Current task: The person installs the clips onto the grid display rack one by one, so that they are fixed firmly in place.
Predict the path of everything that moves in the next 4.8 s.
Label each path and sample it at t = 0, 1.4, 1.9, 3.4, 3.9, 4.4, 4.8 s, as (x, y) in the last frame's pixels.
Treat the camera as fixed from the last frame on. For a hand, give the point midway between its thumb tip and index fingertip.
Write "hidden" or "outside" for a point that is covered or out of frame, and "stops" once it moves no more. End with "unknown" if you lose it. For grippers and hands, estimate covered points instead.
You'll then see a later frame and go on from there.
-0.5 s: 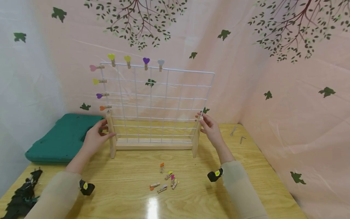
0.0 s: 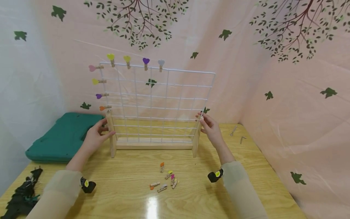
orange heart wooden clip: (162, 167) (162, 167) (163, 165) (178, 128) (184, 76) (179, 67) (178, 69)
right hand: (200, 116) (173, 146) (161, 164) (177, 127) (186, 71) (179, 60) (177, 63)

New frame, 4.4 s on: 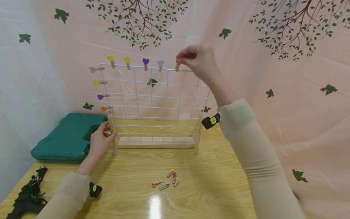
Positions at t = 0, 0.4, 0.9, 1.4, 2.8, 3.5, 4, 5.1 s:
orange heart wooden clip: (156, 184) (156, 184) (156, 184) (156, 184) (167, 156) (194, 83) (197, 67) (194, 68)
right hand: (177, 59) (176, 62) (176, 87) (161, 160) (166, 158) (194, 79) (198, 60) (193, 76)

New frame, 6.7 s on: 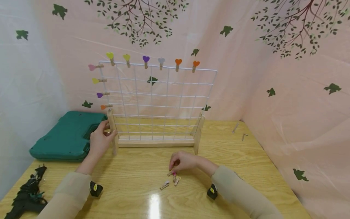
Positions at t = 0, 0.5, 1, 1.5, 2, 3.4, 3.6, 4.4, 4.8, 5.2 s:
yellow heart wooden clip: (171, 172) (173, 168) (183, 141) (200, 98) (212, 64) (209, 67) stops
right hand: (172, 171) (173, 170) (181, 144) (197, 96) (212, 59) (197, 87) (188, 110) (172, 178) (172, 180) (174, 176)

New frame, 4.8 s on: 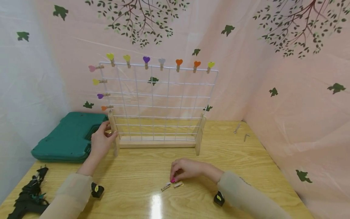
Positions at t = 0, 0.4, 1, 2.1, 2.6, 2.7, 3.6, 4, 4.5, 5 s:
magenta heart wooden clip: (173, 179) (176, 174) (188, 142) (222, 80) (216, 81) stops
yellow heart wooden clip: (178, 184) (178, 184) (178, 184) (178, 184) (178, 184) (178, 184) (178, 184) (178, 184) (177, 184) (184, 157)
right hand: (173, 181) (175, 176) (188, 141) (225, 80) (219, 81) (219, 81) (185, 148) (178, 180) (179, 183) (184, 158)

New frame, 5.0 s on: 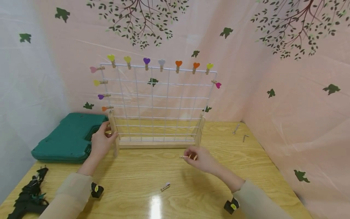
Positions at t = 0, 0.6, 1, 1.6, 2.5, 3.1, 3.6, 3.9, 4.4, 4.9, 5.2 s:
yellow heart wooden clip: (184, 157) (212, 114) (219, 99) (214, 95) stops
pale lilac heart wooden clip: (166, 187) (166, 187) (166, 187) (166, 187) (166, 187) (166, 187) (166, 187) (166, 186) (169, 182) (189, 146) (203, 129)
right hand: (184, 158) (216, 113) (221, 100) (217, 97) (215, 97) (177, 148) (166, 184) (166, 187) (168, 184) (188, 148) (203, 129)

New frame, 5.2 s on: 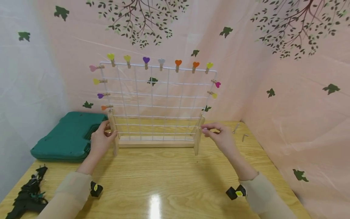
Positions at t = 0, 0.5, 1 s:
pale lilac heart wooden clip: (202, 128) (214, 107) (210, 106)
right hand: (202, 128) (216, 108) (211, 105)

